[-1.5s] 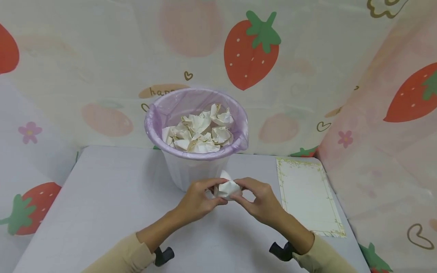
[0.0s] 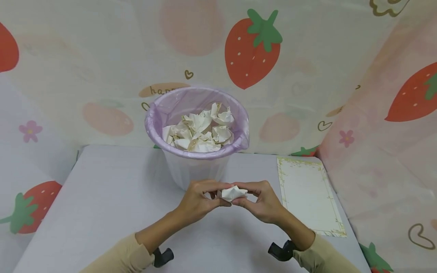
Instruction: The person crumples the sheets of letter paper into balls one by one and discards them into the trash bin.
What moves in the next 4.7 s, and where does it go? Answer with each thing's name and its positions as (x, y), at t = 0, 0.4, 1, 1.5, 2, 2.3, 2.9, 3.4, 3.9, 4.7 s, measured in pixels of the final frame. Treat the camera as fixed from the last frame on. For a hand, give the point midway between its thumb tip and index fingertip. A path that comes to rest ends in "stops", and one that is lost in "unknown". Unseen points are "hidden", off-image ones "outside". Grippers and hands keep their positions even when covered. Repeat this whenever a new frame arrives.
crumpled white paper ball: (234, 193) (240, 186) (261, 152) (257, 124) (237, 114) (229, 120) (221, 131) stops
left hand: (228, 192) (223, 182) (180, 150) (163, 141) (162, 141) (163, 141) (163, 141) (163, 142) (163, 143) (151, 148)
right hand: (227, 190) (235, 184) (255, 153) (251, 128) (233, 118) (227, 121) (218, 131) (222, 121) (256, 114) (303, 157)

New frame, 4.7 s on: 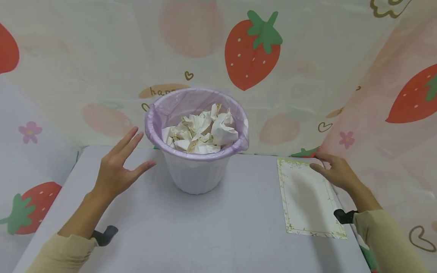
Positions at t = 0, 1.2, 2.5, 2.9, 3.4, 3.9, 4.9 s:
gold-bordered letter paper sheet: (310, 197) (310, 197) (308, 195) (300, 197) (286, 197) (278, 198) (268, 197)
left hand: (151, 150) (198, 197) (221, 183) (221, 183) (221, 183) (226, 183) (234, 181)
right hand: (303, 158) (318, 187) (319, 189) (319, 188) (308, 187) (299, 186) (292, 184)

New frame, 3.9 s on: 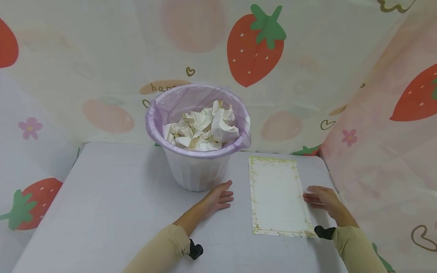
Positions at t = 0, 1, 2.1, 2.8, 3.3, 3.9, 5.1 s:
gold-bordered letter paper sheet: (279, 196) (269, 195) (269, 196) (272, 195) (270, 189) (267, 189) (265, 198)
left hand: (227, 181) (235, 179) (243, 193) (245, 189) (240, 185) (235, 185) (231, 183)
right hand: (300, 185) (293, 183) (287, 184) (287, 183) (289, 181) (286, 180) (289, 175)

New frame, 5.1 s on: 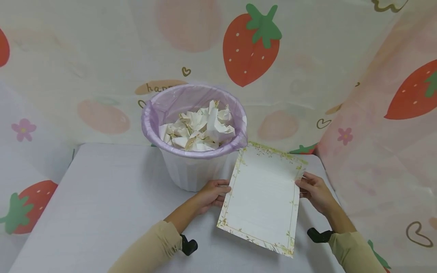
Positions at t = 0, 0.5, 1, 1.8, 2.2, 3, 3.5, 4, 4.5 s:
gold-bordered letter paper sheet: (262, 197) (262, 197) (261, 198) (259, 210) (258, 207) (253, 207) (252, 210) (245, 208) (245, 203)
left hand: (228, 183) (227, 183) (227, 183) (229, 187) (232, 182) (235, 187) (237, 188) (237, 187) (232, 183)
right hand: (286, 174) (288, 179) (289, 183) (281, 185) (280, 180) (277, 179) (268, 188) (260, 191) (260, 186)

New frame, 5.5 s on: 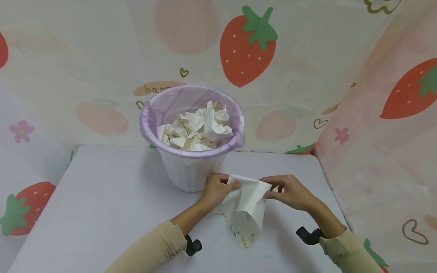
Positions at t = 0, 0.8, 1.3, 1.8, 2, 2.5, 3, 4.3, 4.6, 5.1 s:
gold-bordered letter paper sheet: (245, 205) (247, 202) (252, 197) (252, 196) (253, 195) (251, 193) (247, 192) (248, 205) (244, 210) (247, 212)
left hand: (235, 182) (238, 181) (235, 171) (244, 180) (244, 181) (245, 179) (239, 179) (238, 187) (241, 191) (247, 197)
right hand: (255, 186) (258, 186) (261, 181) (262, 178) (262, 177) (260, 176) (257, 178) (256, 182) (253, 183) (257, 182)

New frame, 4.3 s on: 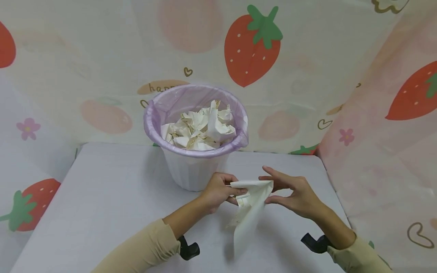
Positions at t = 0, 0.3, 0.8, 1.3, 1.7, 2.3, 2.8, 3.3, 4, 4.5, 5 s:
gold-bordered letter paper sheet: (251, 206) (247, 210) (249, 212) (256, 213) (254, 213) (247, 212) (239, 209) (240, 207) (241, 204) (247, 196) (257, 193)
left hand: (241, 187) (244, 191) (250, 197) (250, 193) (250, 188) (249, 188) (246, 184) (244, 181) (243, 181) (241, 188) (246, 200)
right hand: (259, 183) (256, 183) (260, 182) (257, 180) (251, 182) (250, 183) (247, 183) (250, 193) (245, 195) (251, 190) (256, 187)

